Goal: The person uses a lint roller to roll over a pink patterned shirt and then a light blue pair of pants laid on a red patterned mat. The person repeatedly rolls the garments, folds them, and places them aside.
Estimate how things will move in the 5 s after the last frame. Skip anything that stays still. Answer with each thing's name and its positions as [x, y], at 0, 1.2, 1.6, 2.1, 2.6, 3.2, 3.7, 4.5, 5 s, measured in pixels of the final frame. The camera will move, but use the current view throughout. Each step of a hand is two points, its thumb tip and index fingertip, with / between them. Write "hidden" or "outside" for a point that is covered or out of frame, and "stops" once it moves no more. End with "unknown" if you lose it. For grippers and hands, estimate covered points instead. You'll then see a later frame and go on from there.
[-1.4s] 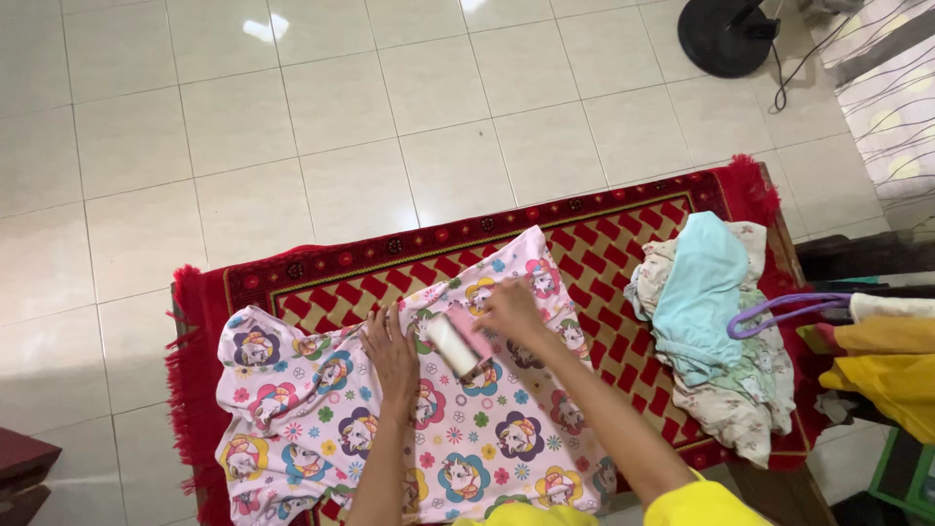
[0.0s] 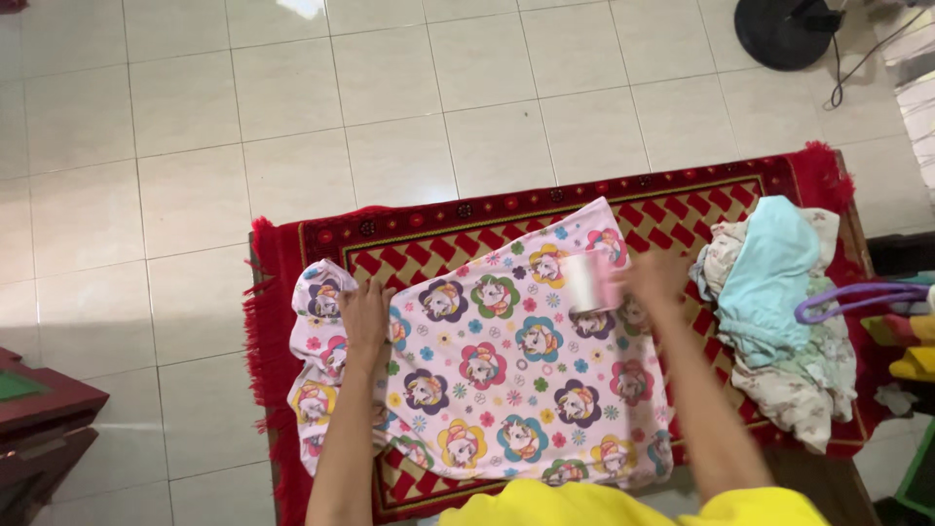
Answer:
pink and white lint roller: [590, 282] [611, 339] [532, 360] [546, 326] [566, 378] [538, 398] [496, 357] [389, 389] [374, 423]
left hand: [393, 287]/[380, 288] [407, 368]/[394, 337] [453, 370]/[438, 338] [523, 351]/[506, 322] [544, 377]/[524, 348] [502, 382]/[481, 353] [392, 397]/[349, 379] [297, 421]/[298, 419] [338, 439]/[327, 433]
right hand: [609, 274]/[629, 278] [614, 339]/[643, 348] [555, 355]/[568, 357] [576, 316]/[595, 321] [603, 366]/[613, 360] [572, 377]/[583, 380] [527, 352]/[548, 356] [415, 384]/[438, 389] [406, 411]/[426, 406]

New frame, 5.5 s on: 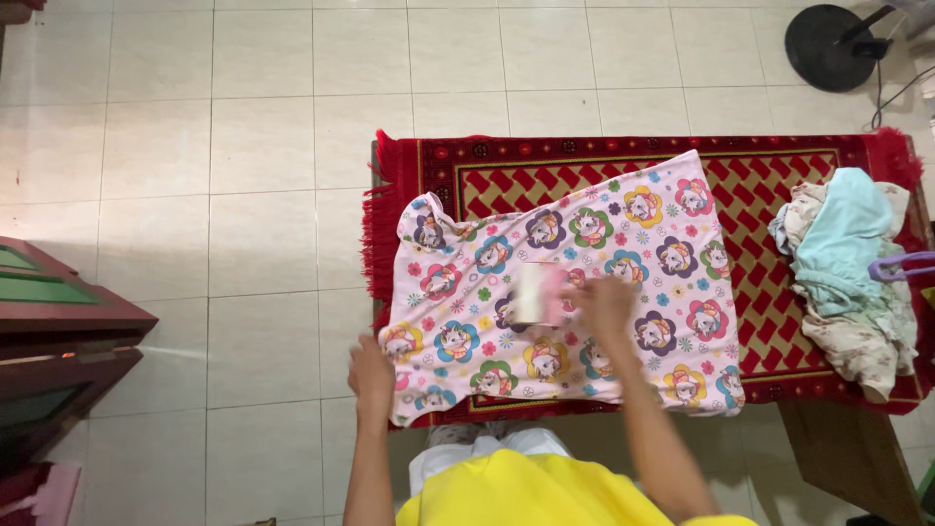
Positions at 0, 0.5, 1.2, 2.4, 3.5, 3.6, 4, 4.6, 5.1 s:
pink patterned shirt: [567, 292] [567, 292] [569, 292] [572, 297] [586, 290] [584, 295] [585, 291] [582, 288] [576, 292]
pink and white lint roller: [538, 294] [595, 254] [508, 233] [428, 204] [406, 221] [431, 250] [427, 270] [405, 285] [466, 303]
left hand: [390, 354]/[373, 340] [425, 251]/[402, 228] [412, 217]/[395, 214] [440, 319]/[398, 289] [422, 350]/[402, 344] [421, 349]/[401, 344] [419, 354]/[402, 338] [410, 351]/[397, 332] [422, 362]/[421, 323]
right hand: [560, 300]/[582, 308] [606, 263]/[624, 263] [528, 228]/[540, 227] [452, 239]/[445, 228] [429, 259]/[425, 249] [447, 285]/[446, 280] [443, 311]/[443, 293] [422, 311]/[426, 307] [466, 350]/[466, 327]

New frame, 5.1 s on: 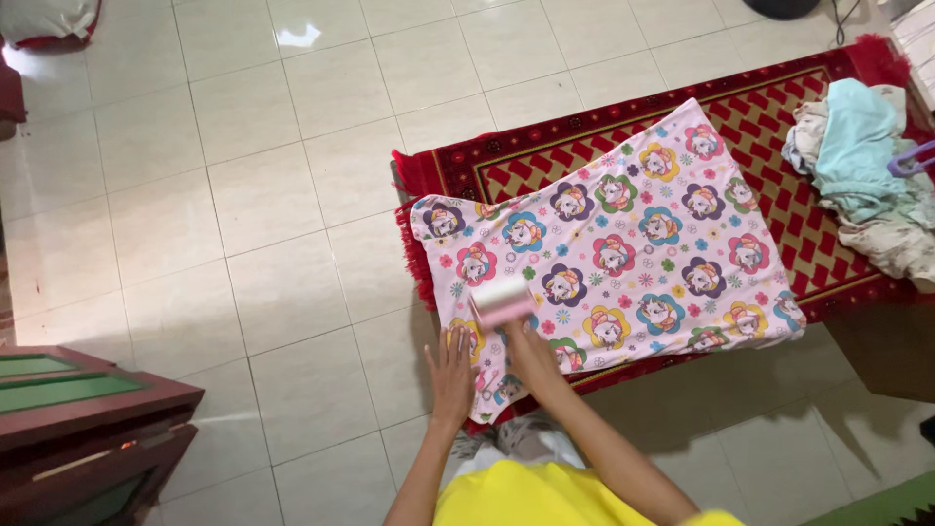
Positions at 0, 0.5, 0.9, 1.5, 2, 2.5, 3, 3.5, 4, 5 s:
pink and white lint roller: [503, 301] [548, 332] [523, 206] [463, 232] [677, 236] [639, 278] [539, 353] [581, 342] [772, 296] [754, 265]
left hand: [473, 368]/[464, 330] [508, 360]/[476, 308] [512, 358]/[475, 302] [518, 330]/[467, 283] [498, 326]/[456, 288] [504, 333]/[476, 314] [515, 362]/[484, 340] [552, 372]/[520, 347] [570, 354]/[532, 330] [628, 295]/[593, 275]
right hand: [513, 346]/[508, 324] [547, 355]/[552, 346] [529, 232]/[531, 235] [511, 250]/[495, 246] [700, 250]/[681, 236] [666, 276]/[663, 271] [575, 346]/[569, 337] [627, 329]/[616, 322] [789, 308]/[789, 301] [774, 260]/[773, 250]

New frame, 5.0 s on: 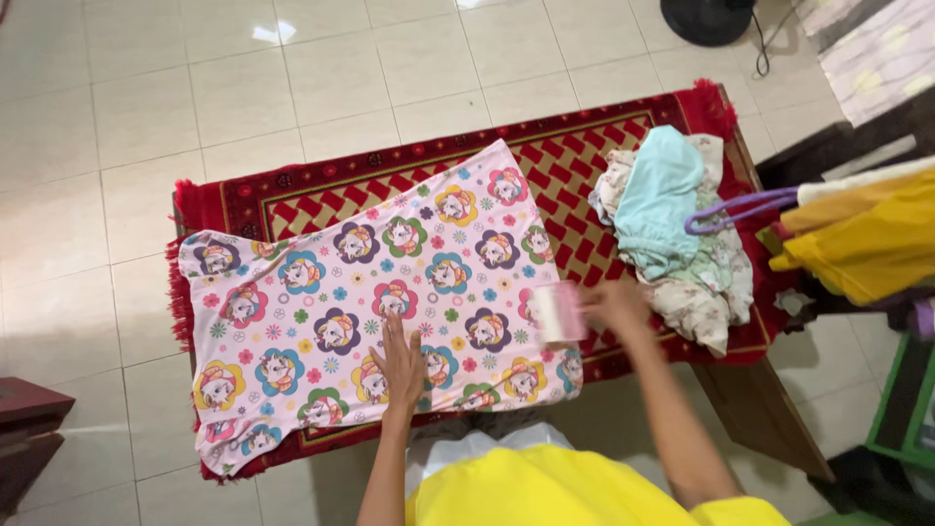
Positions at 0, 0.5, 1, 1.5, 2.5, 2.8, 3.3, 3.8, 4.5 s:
pink and white lint roller: [557, 313] [469, 299] [416, 284] [420, 236] [511, 184] [507, 255] [508, 317] [504, 386] [568, 397]
left hand: [418, 334]/[395, 311] [406, 323]/[386, 303] [407, 291]/[394, 269] [390, 254]/[373, 237] [419, 251]/[399, 231] [439, 290]/[415, 264] [443, 338]/[433, 310] [444, 360]/[442, 337] [468, 391]/[460, 364]
right hand: [574, 310]/[577, 299] [494, 299]/[494, 289] [453, 280]/[450, 271] [464, 242]/[457, 231] [533, 197]/[540, 194] [533, 264]/[538, 258] [534, 322]/[537, 314] [533, 387]/[534, 377] [605, 400]/[603, 391]

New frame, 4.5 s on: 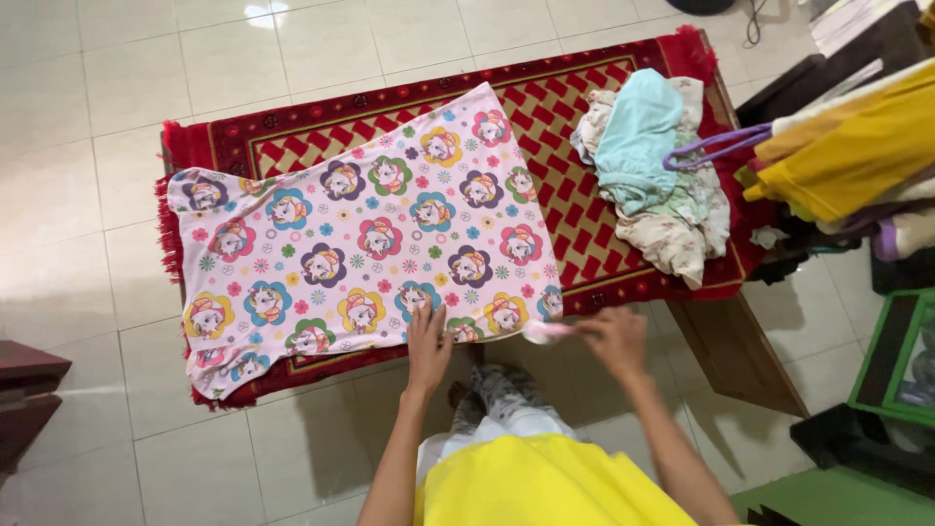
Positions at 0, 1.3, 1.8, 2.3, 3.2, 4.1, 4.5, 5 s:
pink patterned shirt: [373, 244] [431, 247] [456, 240] [404, 224] [389, 199] [405, 101] [378, 195] [378, 205]
pink and white lint roller: [546, 332] hidden [587, 229] stops
left hand: [450, 329]/[443, 306] [328, 311]/[310, 303] [341, 307]/[348, 298] [258, 190]/[191, 156] [260, 284]/[275, 267] [173, 185]/[182, 167] [232, 293]/[251, 279] [307, 292]/[313, 292]
right hand: [582, 335]/[581, 326] [566, 187]/[553, 187] [579, 193]/[563, 183] [532, 111]/[544, 81] [530, 239]/[531, 237] [593, 79]/[597, 59] [561, 247]/[562, 238] [556, 264]/[556, 262]

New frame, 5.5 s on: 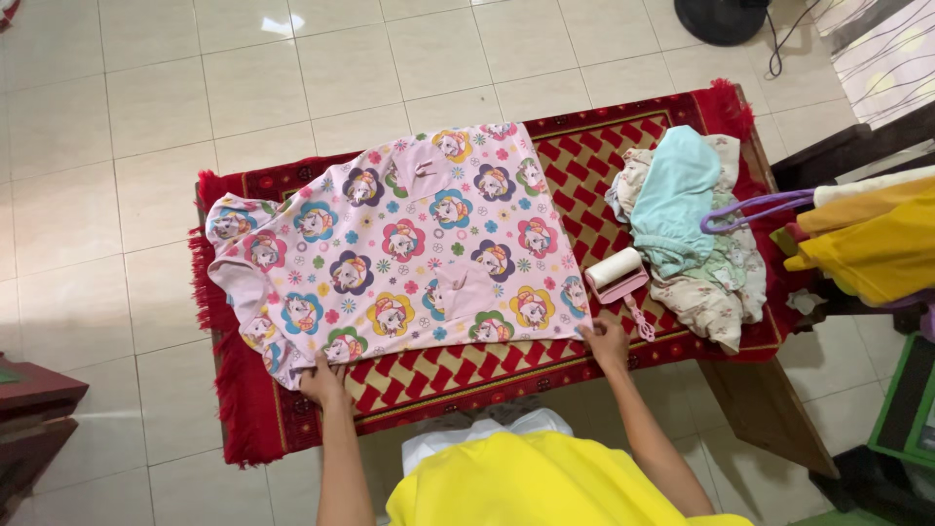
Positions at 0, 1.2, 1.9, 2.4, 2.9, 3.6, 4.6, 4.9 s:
pink and white lint roller: [618, 275] [519, 297] [478, 290] [457, 250] [479, 189] [471, 238] [413, 270] [371, 188]
left hand: [317, 348]/[316, 349] [440, 334]/[421, 306] [434, 301]/[414, 271] [428, 296]/[408, 269] [415, 251]/[396, 227] [428, 274]/[407, 250] [406, 324]/[345, 291] [376, 313]/[338, 281]
right hand: [581, 324]/[589, 320] [541, 303]/[549, 307] [499, 290]/[507, 287] [480, 249]/[486, 251] [508, 197]/[511, 191] [491, 246]/[503, 250] [440, 314]/[429, 281] [392, 224]/[393, 219]

